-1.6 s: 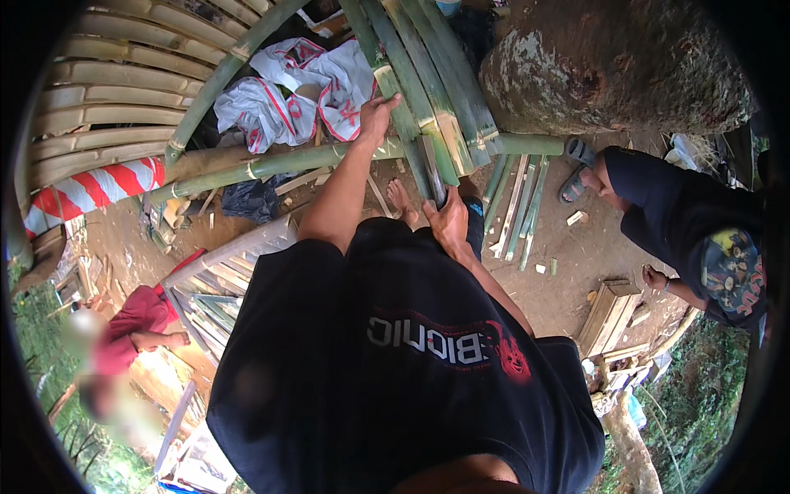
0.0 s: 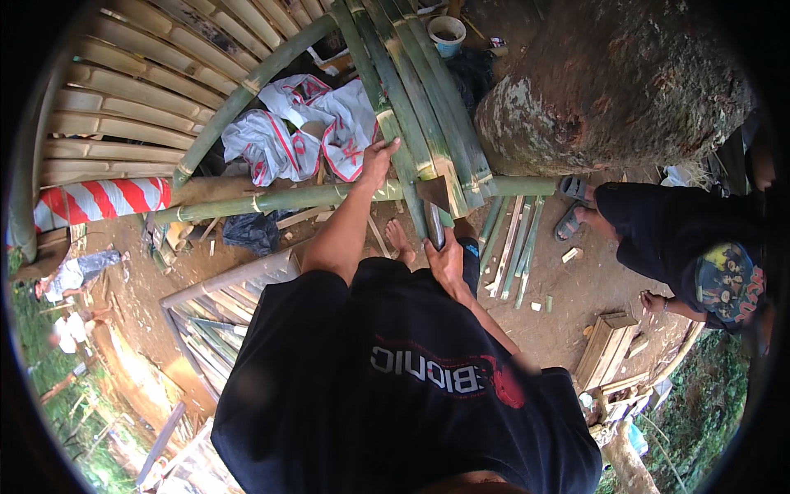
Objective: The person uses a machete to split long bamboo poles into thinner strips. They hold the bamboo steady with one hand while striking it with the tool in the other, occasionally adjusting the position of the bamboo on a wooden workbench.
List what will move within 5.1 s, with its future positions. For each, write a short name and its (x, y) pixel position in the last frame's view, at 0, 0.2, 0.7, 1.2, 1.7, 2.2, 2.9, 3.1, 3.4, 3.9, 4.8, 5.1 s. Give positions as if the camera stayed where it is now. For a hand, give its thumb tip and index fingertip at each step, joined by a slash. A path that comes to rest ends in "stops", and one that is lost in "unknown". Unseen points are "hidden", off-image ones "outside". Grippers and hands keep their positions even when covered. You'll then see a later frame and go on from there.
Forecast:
hatchet with wooden handle: (433, 212) (433, 212) (434, 213) (434, 213) (435, 213) (436, 214) (437, 208) (436, 207) (446, 204) (431, 184) (427, 202) (427, 199)
right hand: (427, 240)/(438, 229) (427, 240)/(438, 228) (428, 242)/(439, 234) (427, 242)/(438, 233) (429, 243)/(439, 232) (430, 241)/(439, 234) (430, 239)/(438, 230) (429, 236)/(437, 226) (440, 237)/(451, 234) (434, 223)/(451, 221) (428, 225)/(445, 222) (430, 230)/(446, 227)

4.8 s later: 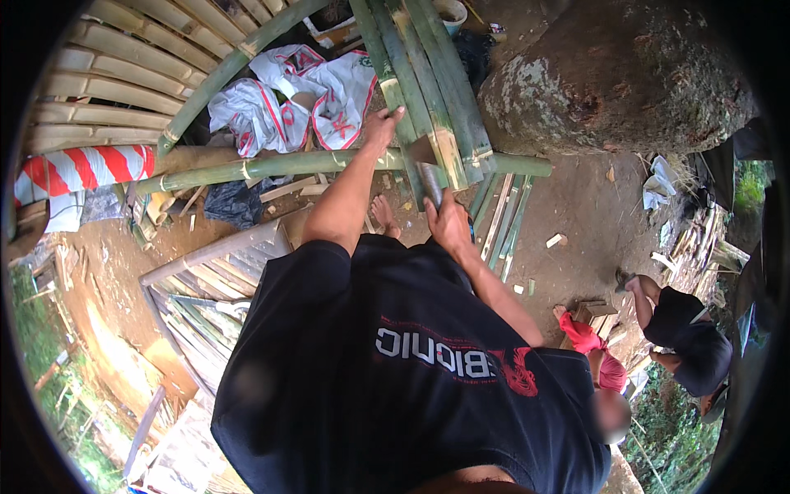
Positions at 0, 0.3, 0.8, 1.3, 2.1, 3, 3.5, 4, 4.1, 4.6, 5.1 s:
hatchet with wooden handle: (427, 173) (426, 170) (491, 218) (479, 221) (466, 96) outside outside outside outside outside outside
left hand: (401, 106)/(399, 113) (403, 111)/(402, 116) (387, 141)/(389, 137) (453, 234)/(457, 226) outside outside outside outside outside (372, 15)/(374, 17) (372, 17)/(374, 19)
right hand: (428, 196)/(444, 194) (428, 201)/(444, 200) (469, 233)/(476, 227) (452, 245)/(454, 239) (435, 117)/(443, 115) (384, 3)/(400, 4) outside outside outside outside outside

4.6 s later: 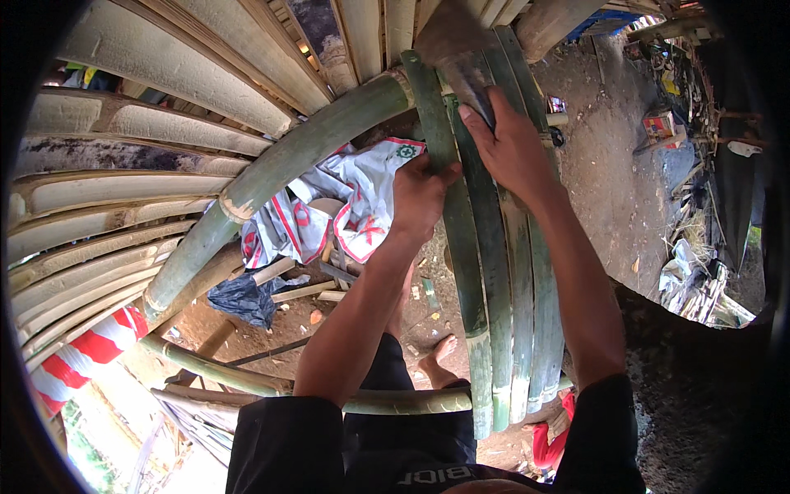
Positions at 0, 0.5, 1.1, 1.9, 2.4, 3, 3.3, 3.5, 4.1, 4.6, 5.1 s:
hatchet with wooden handle: (463, 68) (482, 61) (472, 58) (454, 71) (463, 80) (471, 77) (449, 75) (454, 77) (550, 355) (543, 450) (535, 480)
left hand: (456, 166)/(455, 163) (454, 169)/(454, 166) (453, 167)/(454, 164) (455, 164)/(454, 161) (457, 164)/(455, 163) (458, 164)/(457, 164) (454, 166)/(455, 161) (454, 169)/(456, 163) (469, 213)/(460, 204) (484, 311)/(487, 299) (478, 390)/(457, 375)
right hand: (467, 106)/(487, 99) (470, 105)/(490, 95) (466, 102)/(487, 91) (455, 105)/(479, 97) (459, 108)/(483, 104) (471, 107)/(490, 108) (450, 107)/(473, 108) (458, 110)/(478, 113) (539, 384)/(533, 386) (529, 469)/(525, 465) (524, 490)/(518, 491)

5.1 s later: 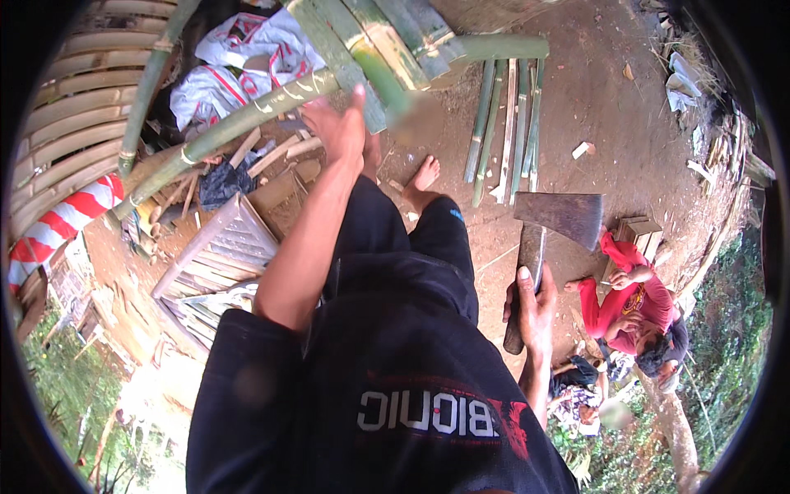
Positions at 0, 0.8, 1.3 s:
hatchet with wooden handle: (539, 245) (518, 228) (401, 216)
left hand: (357, 81)/(336, 82) (358, 188)/(354, 186) (333, 291)/(334, 285)
right hand: (525, 267)/(520, 278) (516, 267)/(522, 266) (431, 237)/(412, 207)

